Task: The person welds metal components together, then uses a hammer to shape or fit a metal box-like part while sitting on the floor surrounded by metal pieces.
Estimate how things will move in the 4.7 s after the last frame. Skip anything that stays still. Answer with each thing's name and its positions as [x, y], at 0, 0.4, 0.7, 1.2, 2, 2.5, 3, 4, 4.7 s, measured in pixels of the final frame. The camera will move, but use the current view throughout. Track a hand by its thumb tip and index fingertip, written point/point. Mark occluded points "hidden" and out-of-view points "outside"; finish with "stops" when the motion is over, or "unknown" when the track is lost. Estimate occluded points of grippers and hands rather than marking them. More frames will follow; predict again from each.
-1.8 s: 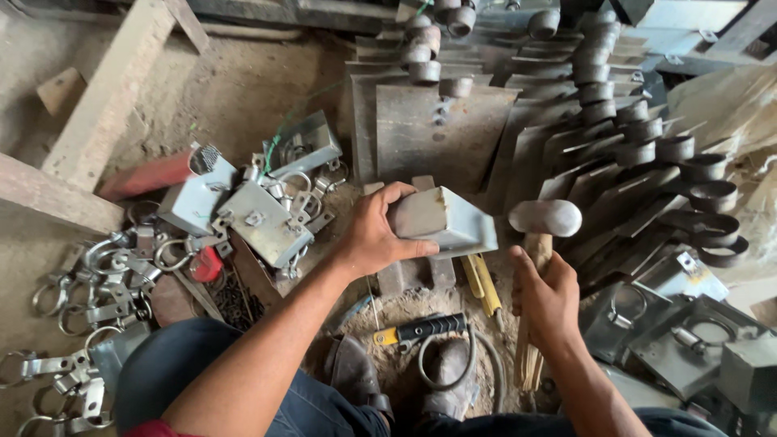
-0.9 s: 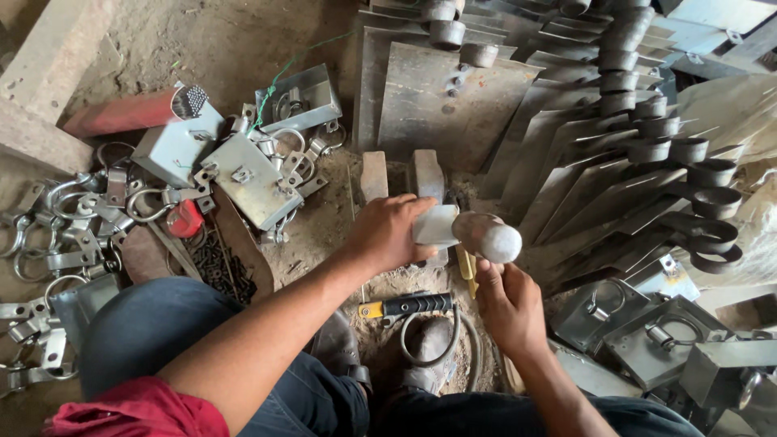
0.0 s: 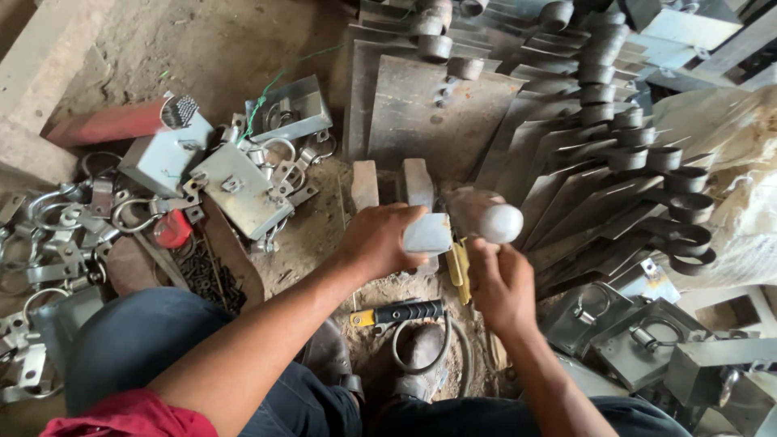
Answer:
galvanized sheet-metal box: [425, 234] [422, 228] [422, 229] [428, 243] [399, 212] [412, 218] [416, 222] stops
hammer with wooden handle: [488, 231] [477, 235] [477, 248] [503, 234] [450, 240] [460, 239] [502, 240] [473, 232] [488, 213]
left hand: [425, 259]/[421, 221] [424, 255]/[421, 203] [425, 255]/[422, 204] [425, 237]/[420, 229] [410, 231]/[408, 245] [412, 228]/[411, 190] [418, 234]/[403, 194] stops
right hand: [479, 237]/[470, 260] [474, 247]/[469, 272] [472, 259]/[474, 285] [499, 245]/[487, 271] [450, 255]/[455, 270] [457, 251]/[455, 276] [486, 256]/[478, 267] [467, 246]/[470, 265] [478, 224]/[470, 250]

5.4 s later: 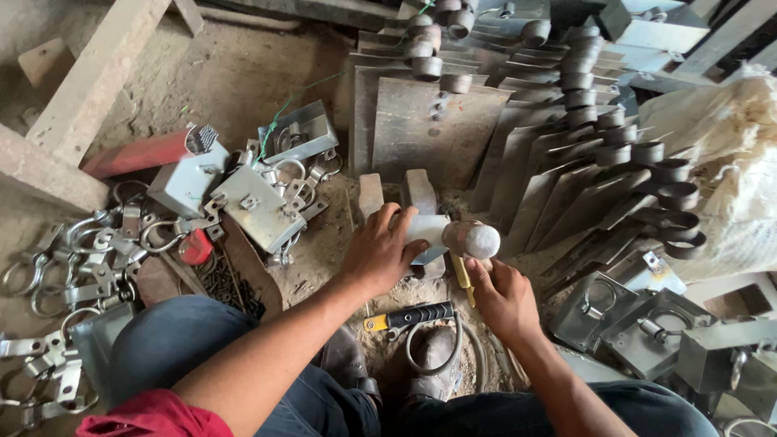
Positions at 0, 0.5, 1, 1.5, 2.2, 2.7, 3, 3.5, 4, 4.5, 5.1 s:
galvanized sheet-metal box: [424, 235] [405, 265] [423, 288] [419, 265] [423, 259] [412, 256] stops
hammer with wooden handle: [471, 249] [475, 244] [483, 257] [492, 265] [496, 253] [481, 276] [487, 261] [474, 265] [470, 265] [476, 250] [470, 248]
left hand: [425, 246]/[409, 208] [382, 227]/[405, 202] [410, 233]/[404, 209] [395, 252]/[403, 256] [426, 273]/[405, 248] [410, 277]/[410, 230] [412, 281]/[413, 231] [408, 277]/[413, 234] [406, 277]/[409, 245] [409, 284]/[412, 239] [405, 282]/[412, 239]
right hand: [471, 260]/[477, 282] [442, 287]/[476, 262] [445, 268]/[459, 270] [468, 256]/[464, 273] [507, 258]/[477, 278] [507, 268]/[472, 284] [510, 261]/[478, 272] [491, 257]/[480, 282] [495, 262]/[476, 289] [493, 250]/[475, 267] [490, 242]/[466, 270]

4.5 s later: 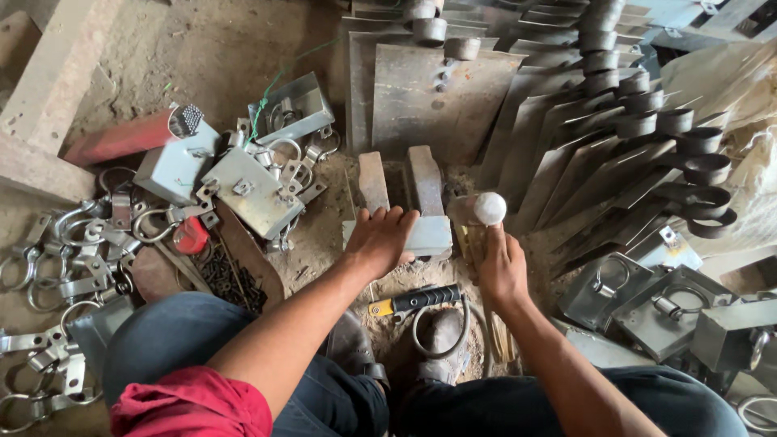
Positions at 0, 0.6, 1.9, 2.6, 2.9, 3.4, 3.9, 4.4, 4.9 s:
galvanized sheet-metal box: [415, 234] [415, 235] [413, 236] [415, 235] [416, 237] [417, 236] [415, 236] [416, 236] [383, 205]
hammer with wooden handle: [478, 222] [471, 220] [463, 215] [453, 218] [462, 212] [464, 210] [467, 217] [469, 220] [484, 218]
left hand: [409, 260]/[411, 213] [405, 257]/[411, 213] [403, 256]/[409, 214] [407, 257]/[408, 214] [409, 260]/[410, 214] [404, 245]/[411, 212] [402, 251]/[409, 212] [405, 254]/[412, 213] [390, 194]/[380, 187]
right hand: [496, 222]/[477, 240] [493, 213]/[468, 243] [459, 224]/[458, 245] [448, 232]/[461, 238] [460, 226]/[467, 246] [461, 222]/[464, 240] [462, 225]/[467, 227] [463, 228]/[466, 228] [480, 223]/[477, 249]

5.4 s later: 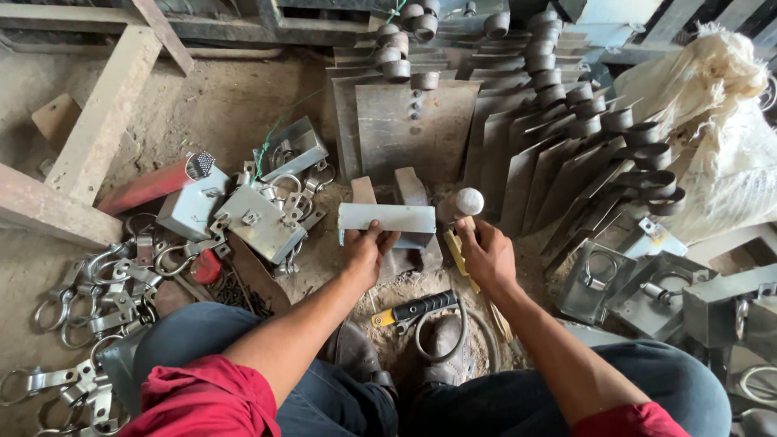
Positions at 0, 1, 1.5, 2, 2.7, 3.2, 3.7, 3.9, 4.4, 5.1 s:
galvanized sheet-metal box: [387, 222] [412, 235] [414, 236] [413, 237] [416, 240] [418, 244] [419, 243] [419, 244] [417, 241] [396, 267]
hammer with wooden handle: [463, 215] [487, 218] [488, 228] [464, 237] [467, 230] [462, 233] [466, 219] [457, 227] [456, 225] [459, 220]
left hand: [376, 224]/[373, 217] [417, 242]/[407, 213] [420, 246]/[409, 215] [419, 250]/[409, 217] [419, 253]/[412, 219] [423, 258]/[415, 222] [421, 258]/[416, 225] [421, 255]/[415, 223] [422, 258]/[417, 223] [380, 239]/[385, 244]
right hand: [459, 222]/[464, 240] [468, 232]/[479, 222] [479, 243]/[475, 240] [456, 249]/[466, 250] [459, 245]/[468, 259] [453, 245]/[464, 250] [458, 235]/[465, 244] [447, 239]/[455, 244] [447, 243]/[457, 250] [445, 235]/[461, 245]

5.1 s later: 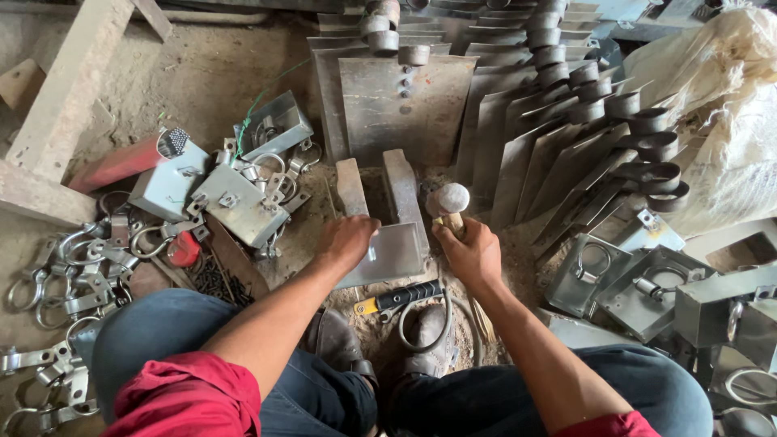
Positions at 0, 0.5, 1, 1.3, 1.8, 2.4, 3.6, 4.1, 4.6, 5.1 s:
galvanized sheet-metal box: [384, 255] [385, 239] [388, 224] [401, 236] [400, 229] [400, 236] [383, 188] [411, 209] [409, 190] [416, 197]
hammer with wooden handle: [450, 210] [451, 211] [460, 215] [458, 217] [454, 225] [468, 212] [477, 210] [455, 215] [484, 200] [493, 206]
left hand: [368, 225]/[373, 230] [400, 275]/[398, 249] [378, 237]/[378, 212] [381, 249]/[394, 222] [373, 244]/[397, 206] [371, 245]/[402, 212] [403, 225]/[384, 221] [430, 248]/[418, 248] [430, 227]/[419, 237] [435, 232]/[424, 240]
right hand: [436, 226]/[452, 236] [438, 228]/[453, 231] [445, 231]/[455, 240] [449, 235]/[452, 239] [445, 240]/[452, 240] [456, 232]/[465, 235] [462, 229]/[462, 232] [453, 239]/[450, 242] [469, 221]/[467, 222] [476, 229]/[476, 225]

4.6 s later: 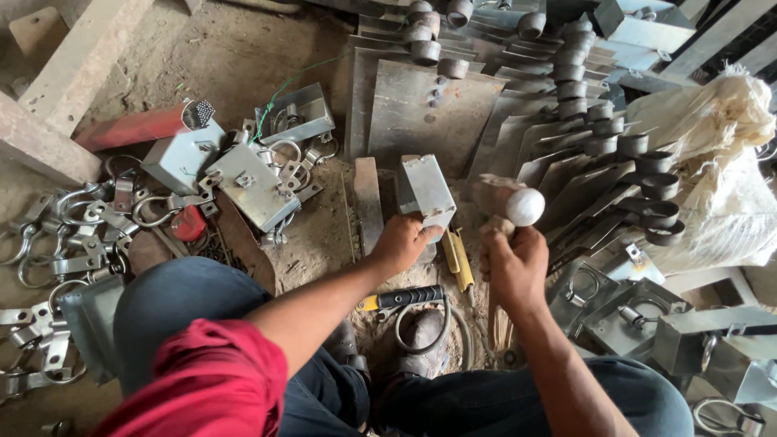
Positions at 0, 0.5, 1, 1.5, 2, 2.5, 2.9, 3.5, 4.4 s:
galvanized sheet-metal box: [425, 193] [430, 201] [429, 199] [428, 198] [426, 200] [429, 197] [431, 196] [433, 191] [413, 213]
hammer with wooden handle: [506, 212] [513, 220] [475, 228] [472, 232] [469, 235] [448, 235] [465, 233] [480, 221] [498, 220]
left hand: [439, 231]/[425, 239] [443, 237]/[430, 243] [443, 239]/[434, 242] [442, 237]/[434, 238] [441, 238]/[429, 240] [434, 243]/[426, 246] [441, 237]/[435, 232] [442, 231]/[435, 231] [401, 193]/[398, 210]
right hand: [489, 230]/[486, 231] [494, 238]/[492, 235] [465, 240]/[477, 244] [461, 247]/[471, 246] [455, 251]/[465, 246] [441, 252]/[454, 246] [454, 250]/[467, 258] [466, 239]/[480, 244] [479, 235]/[479, 241]

